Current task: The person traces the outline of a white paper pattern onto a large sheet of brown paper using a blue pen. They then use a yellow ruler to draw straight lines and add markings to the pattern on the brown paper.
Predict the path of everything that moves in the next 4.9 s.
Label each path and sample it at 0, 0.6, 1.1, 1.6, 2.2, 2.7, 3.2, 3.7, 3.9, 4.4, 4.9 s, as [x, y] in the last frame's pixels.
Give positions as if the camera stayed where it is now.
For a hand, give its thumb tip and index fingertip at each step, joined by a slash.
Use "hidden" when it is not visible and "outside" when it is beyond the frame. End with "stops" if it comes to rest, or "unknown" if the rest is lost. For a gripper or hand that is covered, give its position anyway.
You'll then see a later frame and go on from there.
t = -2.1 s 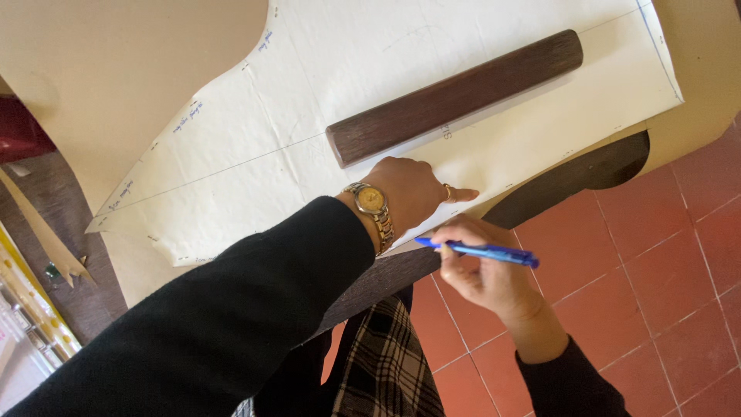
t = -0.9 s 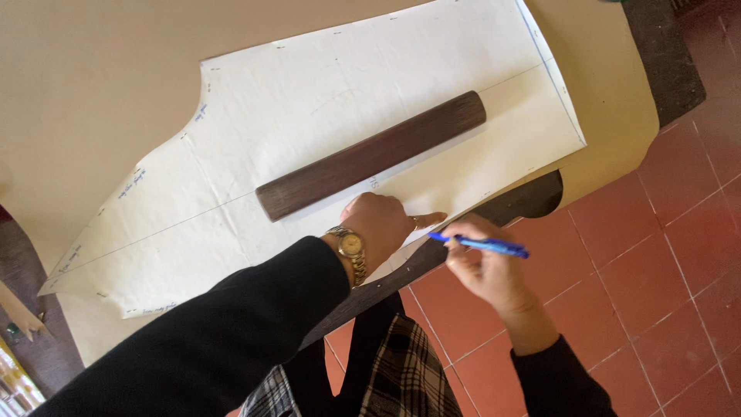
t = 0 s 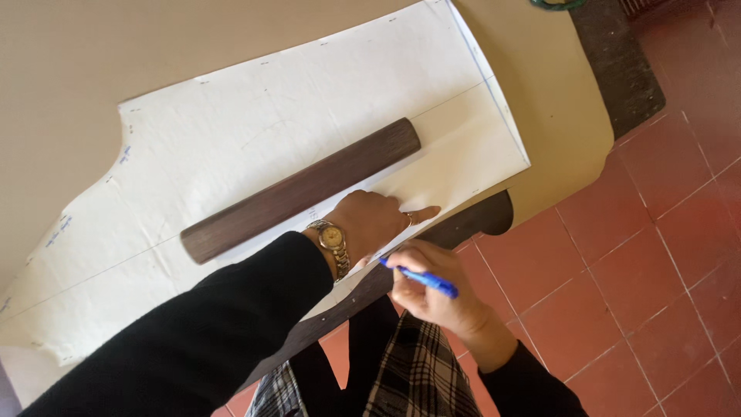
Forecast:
blue pen: [421, 277] [527, 204] [513, 217] [566, 191] [582, 178] [591, 175] [571, 147] [423, 149] [420, 120] [591, 82] [362, 113]
left hand: [357, 270]/[404, 234] [410, 216]/[428, 211] [412, 218]/[476, 168] [463, 191]/[485, 177] [450, 196]/[496, 174] [480, 186]/[486, 187] [429, 213]/[461, 181] [269, 335]/[261, 306] [247, 339]/[233, 314] [365, 225]/[365, 197] outside
right hand: [400, 273]/[388, 267] [496, 207]/[489, 202] [485, 215]/[478, 207] [531, 201]/[524, 190] [547, 180]/[542, 178] [553, 171]/[549, 167] [541, 130]/[528, 117] [389, 145]/[373, 125] [388, 117]/[373, 94] [561, 62]/[545, 49] [329, 112]/[313, 105]

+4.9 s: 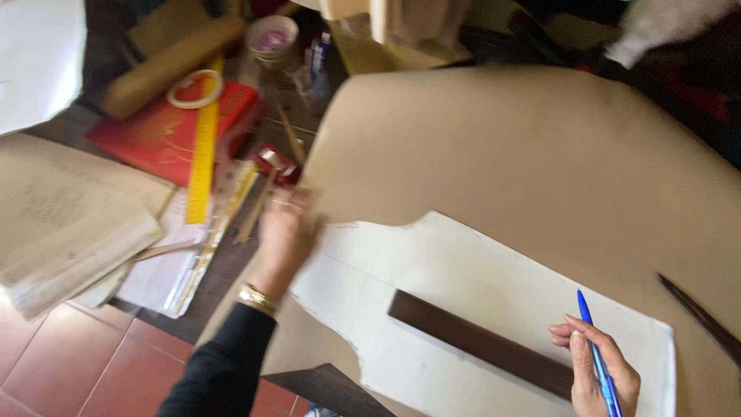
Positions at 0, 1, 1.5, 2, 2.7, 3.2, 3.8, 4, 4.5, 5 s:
blue pen: [597, 357] [432, 259] [663, 360] outside outside outside outside outside outside outside
yellow ruler: [205, 141] [188, 198] hidden hidden outside outside [667, 371] [639, 349] stops
left hand: [323, 214]/[317, 191] [98, 292]/[114, 294] unknown
right hand: [577, 336]/[566, 321] [418, 242]/[414, 236] [632, 336]/[627, 321] outside outside outside [718, 413]/[732, 394] outside outside outside

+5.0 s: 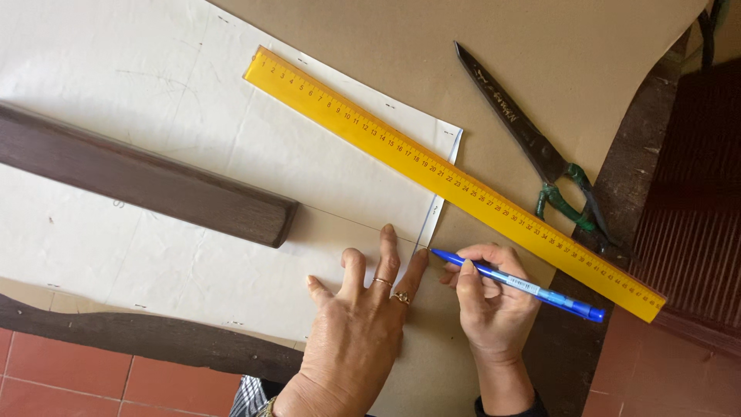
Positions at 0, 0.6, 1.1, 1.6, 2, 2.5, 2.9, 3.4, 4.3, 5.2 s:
blue pen: [518, 284] [516, 283] [517, 283] [524, 285] [530, 275] [396, 74] outside outside outside outside
left hand: [393, 310]/[422, 251] [392, 306]/[422, 250] [392, 311]/[423, 250] [393, 311]/[422, 255] [367, 326]/[384, 285] outside outside outside outside outside
right hand: [467, 261]/[463, 257] [466, 260]/[460, 255] [467, 260]/[461, 255] [473, 264]/[466, 261] [482, 262]/[476, 258] [326, 86]/[324, 87] outside outside outside outside

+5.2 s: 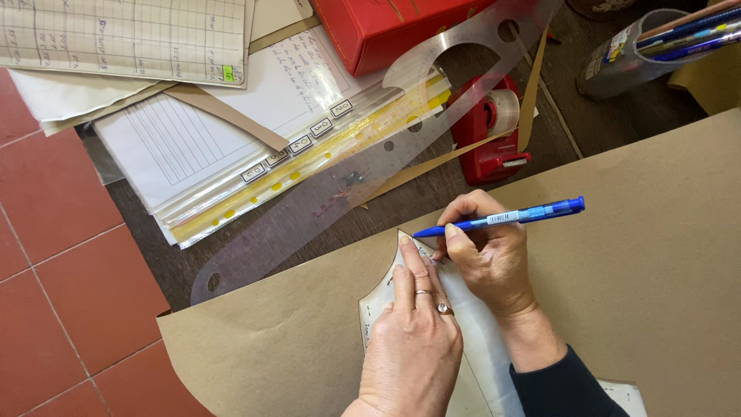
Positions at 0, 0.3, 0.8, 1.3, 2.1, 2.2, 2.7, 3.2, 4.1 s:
blue pen: [500, 219] [500, 219] [608, 293] [564, 290] [564, 284] [567, 285] [671, 381] [669, 406] [686, 410]
left hand: [431, 307]/[426, 254] [433, 308]/[424, 253] [437, 345]/[443, 293] [437, 327]/[461, 271] [443, 326]/[462, 270] [445, 327]/[465, 274] [445, 330]/[501, 306] [461, 311]/[516, 312] [467, 320]/[527, 312]
right hand: [448, 228]/[442, 229] [444, 223]/[442, 223] [549, 273]/[540, 267] [512, 275]/[505, 271] [513, 273]/[506, 269] [517, 270]/[511, 266] [618, 349]/[606, 345] [616, 377]/[607, 372] [634, 374]/[624, 365]

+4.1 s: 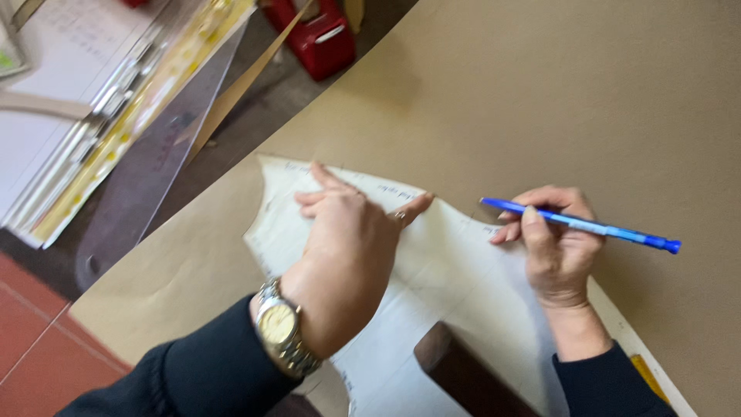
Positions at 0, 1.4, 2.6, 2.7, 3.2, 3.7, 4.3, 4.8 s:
blue pen: [581, 225] [399, 371] [314, 387] [314, 387] [327, 405] outside outside outside
left hand: [364, 220]/[431, 192] [280, 269]/[289, 265] [290, 285]/[302, 269] [290, 285]/[301, 269] [290, 284]/[303, 271] [347, 340]/[348, 345] [343, 335]/[348, 333] [345, 337]/[350, 336]
right hand: [530, 210]/[525, 206] [356, 339]/[359, 331] [300, 341]/[299, 329] [299, 340]/[298, 329] [310, 362]/[311, 351] outside/[355, 412] [353, 403]/[352, 395] [353, 414]/[346, 406]

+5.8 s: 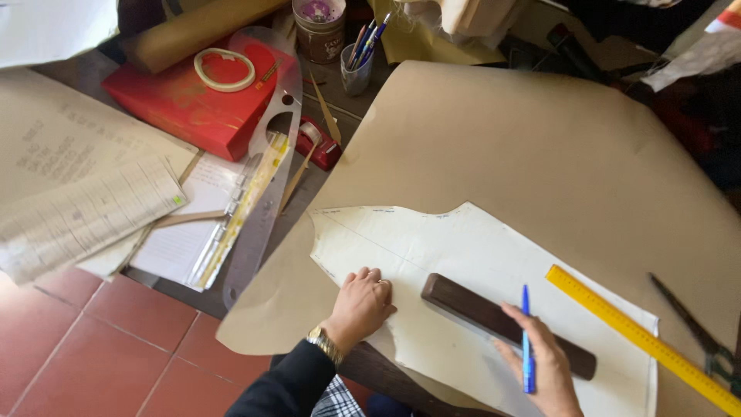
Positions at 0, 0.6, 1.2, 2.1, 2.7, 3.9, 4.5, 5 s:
blue pen: [527, 338] [526, 326] [522, 321] [522, 322] [522, 322] [521, 322] [544, 317] [612, 324]
dark wooden bar weight: [505, 324] [505, 324] [505, 324] [505, 324] [505, 324] [505, 324] [511, 319] [510, 306]
left hand: [396, 309]/[387, 301] [435, 346]/[418, 294] [431, 328]/[422, 291] [431, 325]/[422, 292] [431, 325]/[421, 292] [491, 332]/[495, 297] [487, 307]/[494, 291] [478, 314]/[486, 281]
right hand: [497, 344]/[506, 306] [504, 336]/[507, 301] [502, 337]/[505, 296] [501, 337]/[505, 296] [501, 337]/[504, 295] [501, 337]/[505, 298] [527, 320]/[521, 296] [582, 329]/[582, 305]

